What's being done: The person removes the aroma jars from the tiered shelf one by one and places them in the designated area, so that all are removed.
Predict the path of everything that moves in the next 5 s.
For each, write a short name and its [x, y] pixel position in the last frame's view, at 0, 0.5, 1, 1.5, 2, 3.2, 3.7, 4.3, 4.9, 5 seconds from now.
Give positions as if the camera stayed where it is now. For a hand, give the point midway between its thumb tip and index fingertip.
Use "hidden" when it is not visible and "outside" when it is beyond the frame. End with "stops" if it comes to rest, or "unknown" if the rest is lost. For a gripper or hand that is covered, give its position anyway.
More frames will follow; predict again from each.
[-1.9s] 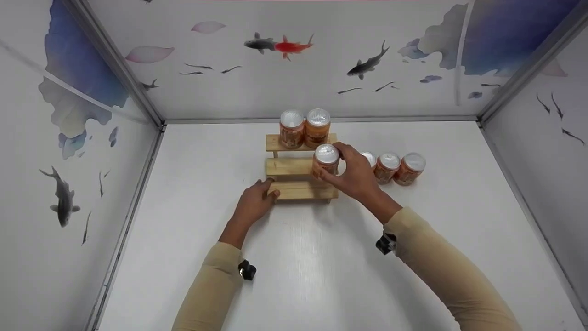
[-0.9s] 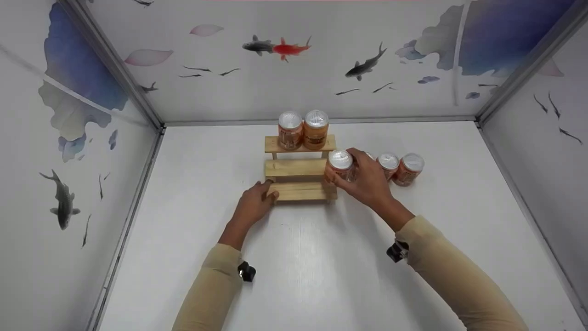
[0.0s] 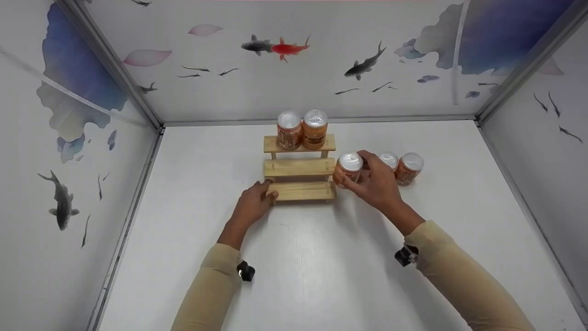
orange jar with silver lid: [348, 170] [352, 174] [355, 177] [358, 182] [362, 185] stops
right hand: [353, 167] [356, 171] [358, 176] [360, 181] [364, 184] [367, 186] [367, 183] [366, 167] [346, 147] [343, 144]

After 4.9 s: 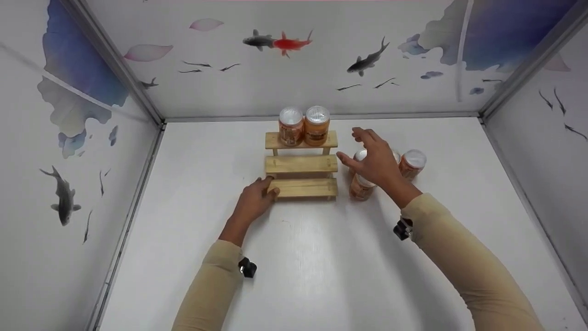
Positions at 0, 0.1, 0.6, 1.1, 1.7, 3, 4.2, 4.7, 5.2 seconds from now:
orange jar with silver lid: [317, 126] [317, 126] [317, 126] [316, 125] [317, 125] [322, 124] [344, 136] [356, 143] [368, 148]
right hand: [348, 144] [345, 141] [334, 131] [324, 124] [322, 122] [326, 121] [348, 133] [361, 139] [373, 145]

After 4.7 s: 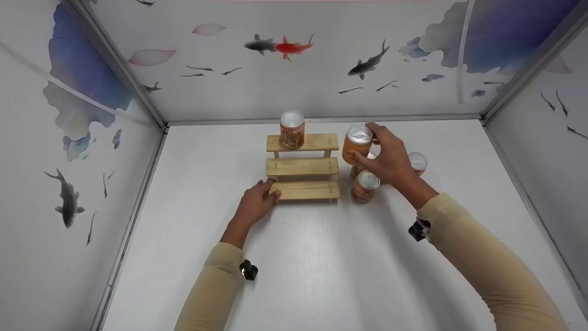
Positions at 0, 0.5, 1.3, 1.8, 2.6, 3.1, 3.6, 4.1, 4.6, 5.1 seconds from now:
orange jar with silver lid: [357, 145] [369, 150] [383, 160] [392, 165] [399, 170] [398, 175] [394, 183] stops
right hand: [362, 141] [373, 148] [387, 158] [395, 162] [403, 167] [400, 173] [397, 182] [394, 188] stops

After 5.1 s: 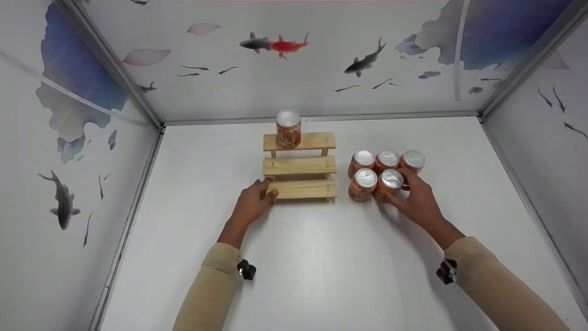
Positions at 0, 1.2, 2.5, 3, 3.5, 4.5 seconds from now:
right hand: [391, 184] [395, 176] [369, 153] [351, 147] [336, 142] [310, 134]

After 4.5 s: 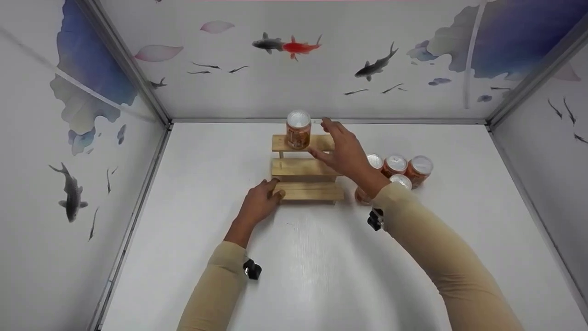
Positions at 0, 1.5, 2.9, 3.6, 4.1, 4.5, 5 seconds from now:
orange jar with silver lid: [299, 130] [298, 130] [326, 132] [345, 136] [361, 141] [372, 146] [382, 150]
right hand: [319, 136] [302, 124] [328, 128] [348, 131] [364, 136] [374, 141] [385, 145]

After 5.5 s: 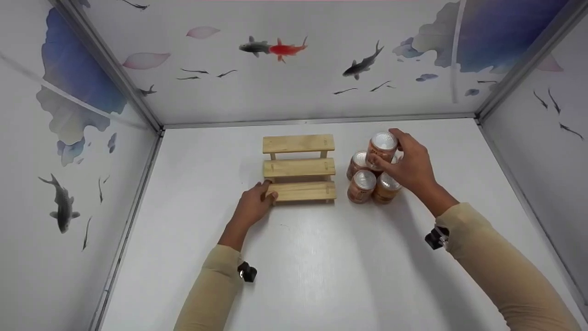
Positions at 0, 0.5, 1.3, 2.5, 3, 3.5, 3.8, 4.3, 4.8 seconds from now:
orange jar with silver lid: [381, 151] [390, 154] [406, 159] [422, 169] [420, 175] [414, 184] [412, 186] stops
right hand: [383, 146] [393, 150] [406, 155] [424, 165] [423, 171] [416, 181] stops

